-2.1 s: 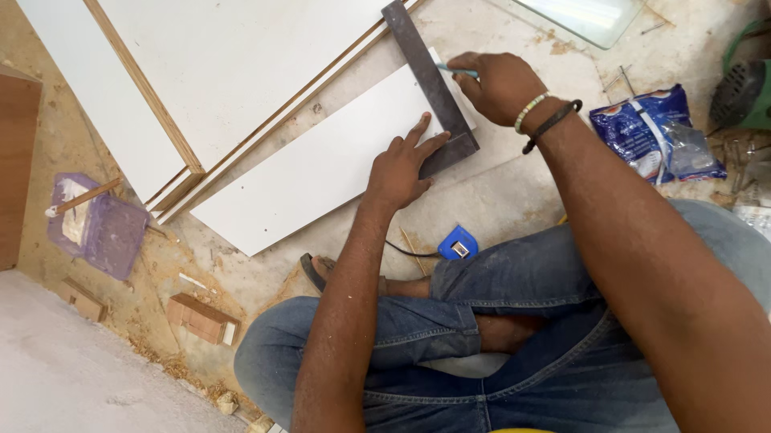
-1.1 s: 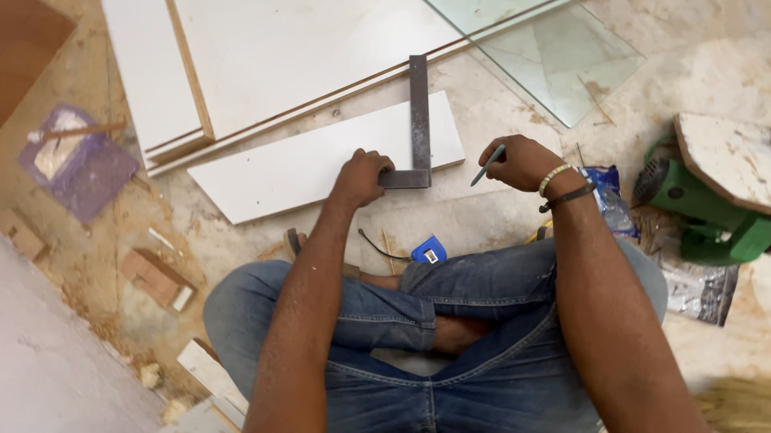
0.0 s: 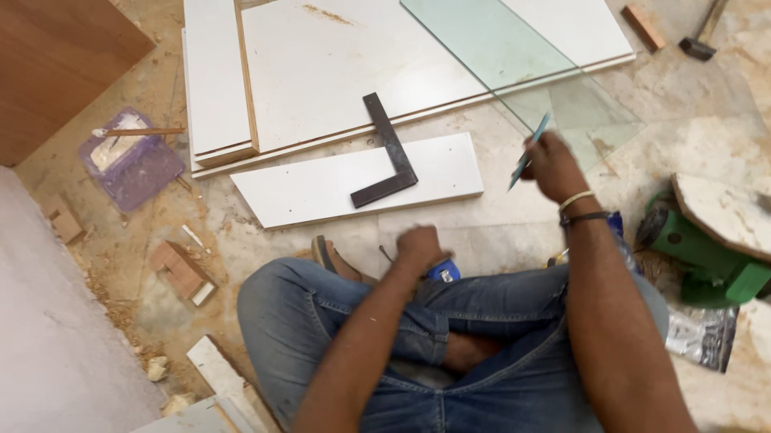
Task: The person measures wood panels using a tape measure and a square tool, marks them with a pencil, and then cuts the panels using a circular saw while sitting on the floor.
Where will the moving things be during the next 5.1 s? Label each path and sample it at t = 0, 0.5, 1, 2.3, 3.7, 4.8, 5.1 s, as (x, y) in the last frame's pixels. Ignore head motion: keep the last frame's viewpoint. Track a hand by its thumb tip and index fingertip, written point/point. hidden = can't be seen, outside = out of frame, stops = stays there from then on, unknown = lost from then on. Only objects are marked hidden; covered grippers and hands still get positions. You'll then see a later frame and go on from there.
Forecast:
dark metal try square: (395, 150) (395, 150) (395, 150) (395, 150) (456, 165) (466, 169) (465, 176)
light blue pencil: (528, 153) (595, 166) (572, 179) hidden hidden hidden hidden
blue tape measure: (443, 272) (466, 259) (460, 262) (453, 283) stops
green circular saw: (711, 247) (711, 247) (711, 247) (711, 247) (711, 247) (711, 247) outside
left hand: (451, 257)/(429, 242) (472, 272)/(450, 241) (457, 251)/(453, 239) (501, 248)/(492, 231) (433, 230)/(441, 173) (455, 233)/(465, 180) (455, 240)/(464, 186)
right hand: (529, 140)/(526, 145) (605, 156)/(593, 149) (578, 177)/(564, 176) (542, 164)/(532, 157) (467, 206)/(458, 214) outside/(730, 327) outside

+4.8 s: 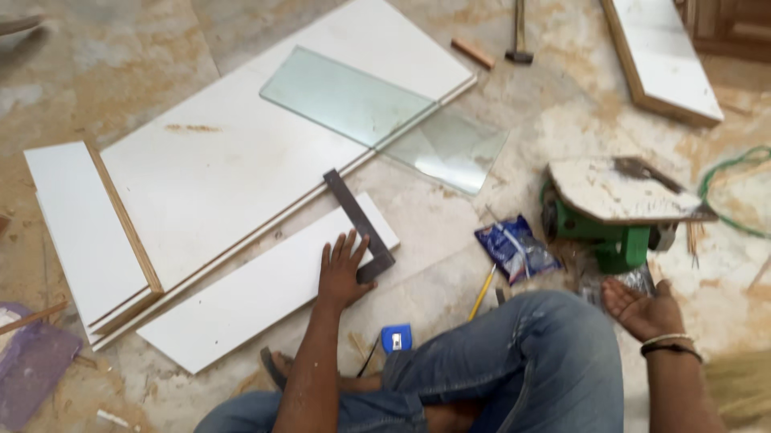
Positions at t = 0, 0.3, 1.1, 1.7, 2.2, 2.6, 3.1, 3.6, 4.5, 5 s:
dark metal try square: (364, 225) (365, 232) (364, 235) (365, 230) (368, 233) (370, 236) stops
green circular saw: (617, 214) (622, 213) (457, 234) (428, 247) (427, 243) (428, 242) (421, 241) (421, 236) stops
right hand: (671, 274)/(613, 276) (644, 236)/(634, 228) (509, 182)/(484, 206) (472, 235)/(453, 249) (468, 223)/(452, 246) (471, 219)/(457, 245) (464, 220)/(457, 249) stops

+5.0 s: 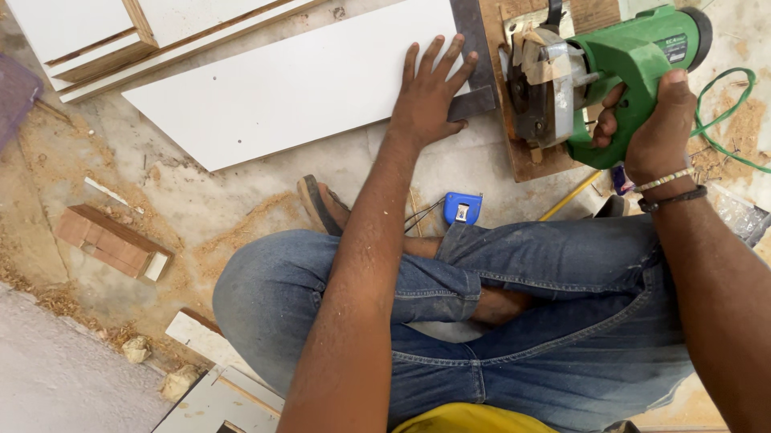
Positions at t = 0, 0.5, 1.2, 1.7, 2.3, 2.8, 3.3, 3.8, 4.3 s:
green circular saw: (588, 78) (590, 85) (591, 72) (591, 75) (591, 74) (592, 61) (585, 35) (579, 12) outside
right hand: (684, 73)/(618, 109) (688, 81)/(620, 115) (684, 69)/(618, 106) (689, 70)/(619, 107) (688, 69)/(621, 106) (691, 53)/(619, 92) (688, 19)/(613, 65) outside/(612, 32) outside

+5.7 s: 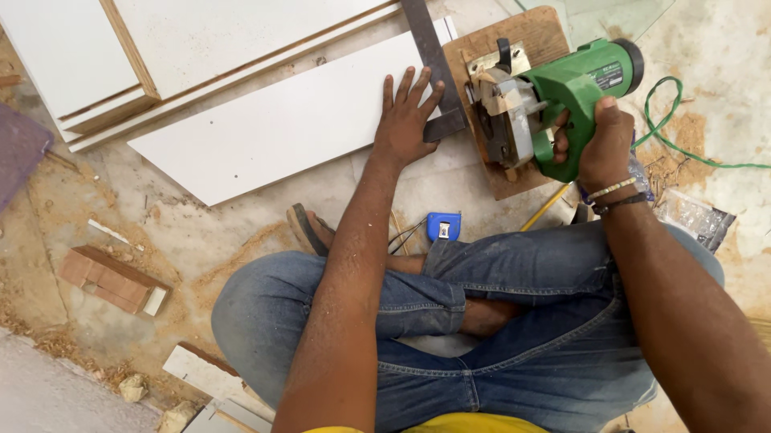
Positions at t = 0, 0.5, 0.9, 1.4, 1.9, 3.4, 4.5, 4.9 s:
dark metal try square: (435, 67) (437, 72) (439, 72) (438, 57) (434, 52) (435, 60) (424, 50) (427, 54)
green circular saw: (540, 106) (541, 100) (540, 78) (519, 13) outside (536, 70) outside (560, 97)
right hand: (611, 93)/(563, 120) (612, 83)/(562, 113) (616, 58)/(562, 96) outside/(546, 10) outside (614, 44)/(559, 78) outside (647, 78)/(588, 107)

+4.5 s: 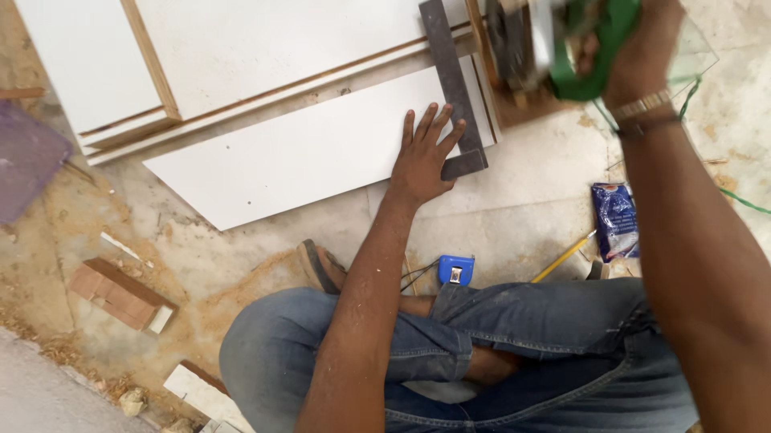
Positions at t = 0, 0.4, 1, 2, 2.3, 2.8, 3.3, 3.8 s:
green circular saw: (560, 46) (587, 168) (564, 159) (546, 48) (521, 18) (603, 149) (566, 155) (564, 139)
right hand: outside/(605, 16) (677, 166)/(614, 182) (645, 158)/(588, 175) (623, 2)/(566, 38) outside (705, 149)/(633, 166) (639, 158)/(586, 174) (645, 137)/(586, 156)

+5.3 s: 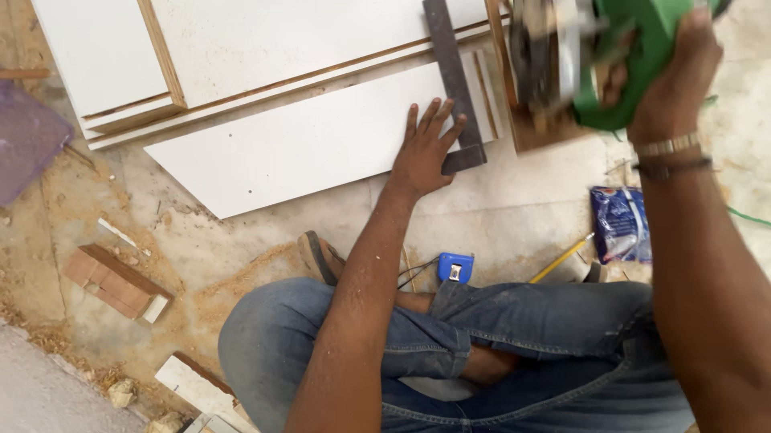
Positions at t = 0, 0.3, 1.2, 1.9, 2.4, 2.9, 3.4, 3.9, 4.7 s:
green circular saw: (596, 54) (607, 168) (563, 147) (562, 134) (563, 124) (565, 107) (564, 87) (562, 72) (542, 45)
left hand: (451, 176)/(464, 114) (450, 178)/(461, 117) (452, 172)/(465, 110) (456, 170)/(468, 107) (458, 169)/(467, 105) (459, 168)/(469, 106) (460, 168)/(470, 105) stops
right hand: (704, 24)/(640, 51) (700, 166)/(635, 179) (645, 147)/(591, 164) (648, 135)/(592, 153) (650, 130)/(597, 149) (659, 103)/(600, 128) (658, 80)/(599, 102) (654, 59)/(596, 79) outside/(589, 24)

